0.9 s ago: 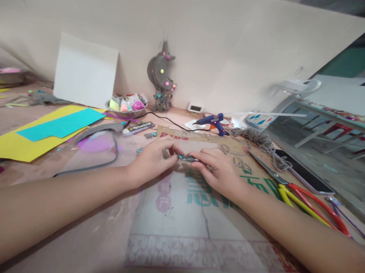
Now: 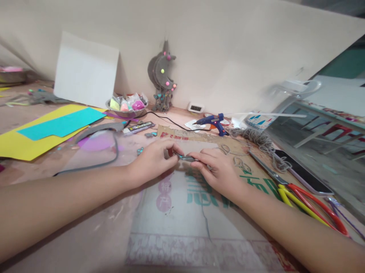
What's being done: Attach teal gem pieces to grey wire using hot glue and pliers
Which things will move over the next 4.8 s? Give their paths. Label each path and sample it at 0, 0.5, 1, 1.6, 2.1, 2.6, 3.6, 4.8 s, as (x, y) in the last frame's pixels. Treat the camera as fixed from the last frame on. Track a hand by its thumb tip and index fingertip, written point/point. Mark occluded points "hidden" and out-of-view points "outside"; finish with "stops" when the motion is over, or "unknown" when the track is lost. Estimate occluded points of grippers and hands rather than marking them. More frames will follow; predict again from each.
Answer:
small metal pliers: (192, 159) (195, 152) (201, 162) (203, 161) (206, 159) (205, 160) (203, 162) (205, 159)
left hand: (174, 156)/(181, 156) (179, 156)/(182, 156) (184, 160)/(184, 163) (184, 156)/(180, 165) (183, 154)/(184, 155) (182, 150)/(178, 159) (183, 160)/(182, 165) (187, 164)/(182, 170)
right hand: (192, 163)/(188, 157) (198, 155)/(192, 150) (190, 163)/(188, 162) (192, 162)/(191, 164) (194, 157)/(195, 162) (193, 159)/(194, 163) (191, 162)/(190, 164) (194, 158)/(192, 160)

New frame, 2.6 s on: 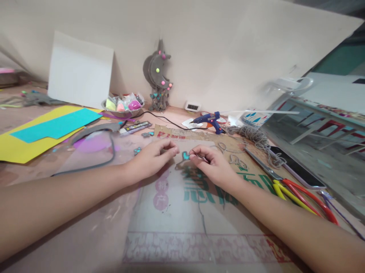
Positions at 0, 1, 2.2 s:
left hand: (178, 148)/(175, 157) (179, 158)/(179, 163) (183, 162)/(179, 168)

